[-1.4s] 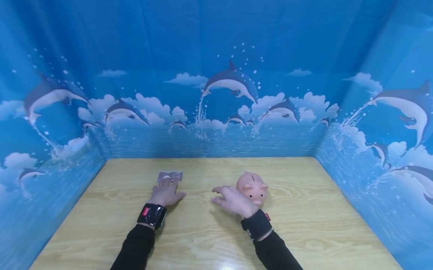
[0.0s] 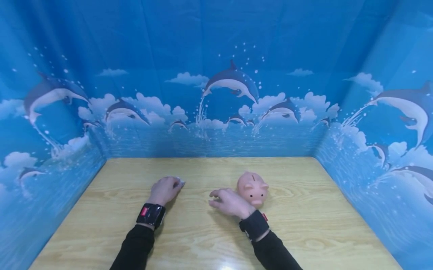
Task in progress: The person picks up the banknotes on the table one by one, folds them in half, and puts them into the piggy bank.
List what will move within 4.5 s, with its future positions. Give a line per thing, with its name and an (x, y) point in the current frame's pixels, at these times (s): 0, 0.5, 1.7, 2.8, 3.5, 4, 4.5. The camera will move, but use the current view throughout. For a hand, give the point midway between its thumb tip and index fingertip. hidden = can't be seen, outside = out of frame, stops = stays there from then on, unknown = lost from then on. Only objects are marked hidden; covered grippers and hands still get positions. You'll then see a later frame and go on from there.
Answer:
grayish-purple banknote: (179, 183) (182, 188) (202, 176) (209, 178) stops
left hand: (180, 186) (179, 186) (200, 179) (206, 175) stops
right hand: (208, 200) (207, 200) (209, 175) stops

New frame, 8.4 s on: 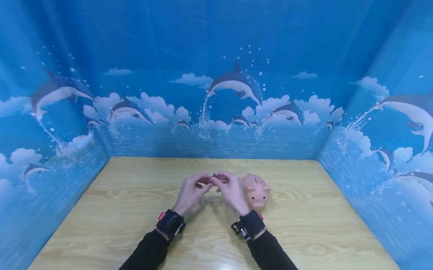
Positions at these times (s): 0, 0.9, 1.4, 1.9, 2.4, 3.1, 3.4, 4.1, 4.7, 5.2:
grayish-purple banknote: (214, 176) (218, 176) (219, 173) (217, 173) (220, 172) (224, 172) (229, 171) (234, 172) (239, 171) (243, 170)
left hand: (212, 182) (213, 183) (214, 183) (214, 182) (216, 182) (223, 182) (227, 181) (233, 182) (237, 179) (241, 178)
right hand: (211, 177) (214, 176) (215, 174) (213, 174) (216, 174) (220, 175) (225, 173) (230, 174) (234, 173) (238, 173)

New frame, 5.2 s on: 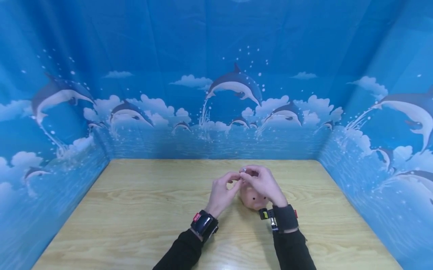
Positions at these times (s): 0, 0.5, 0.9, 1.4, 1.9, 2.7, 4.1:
grayish-purple banknote: (244, 170) (251, 170) (254, 169) (258, 170) (259, 171) (259, 174) (257, 177)
left hand: (242, 179) (248, 179) (252, 181) (256, 184) stops
right hand: (238, 174) (246, 171) (250, 172) (254, 173) stops

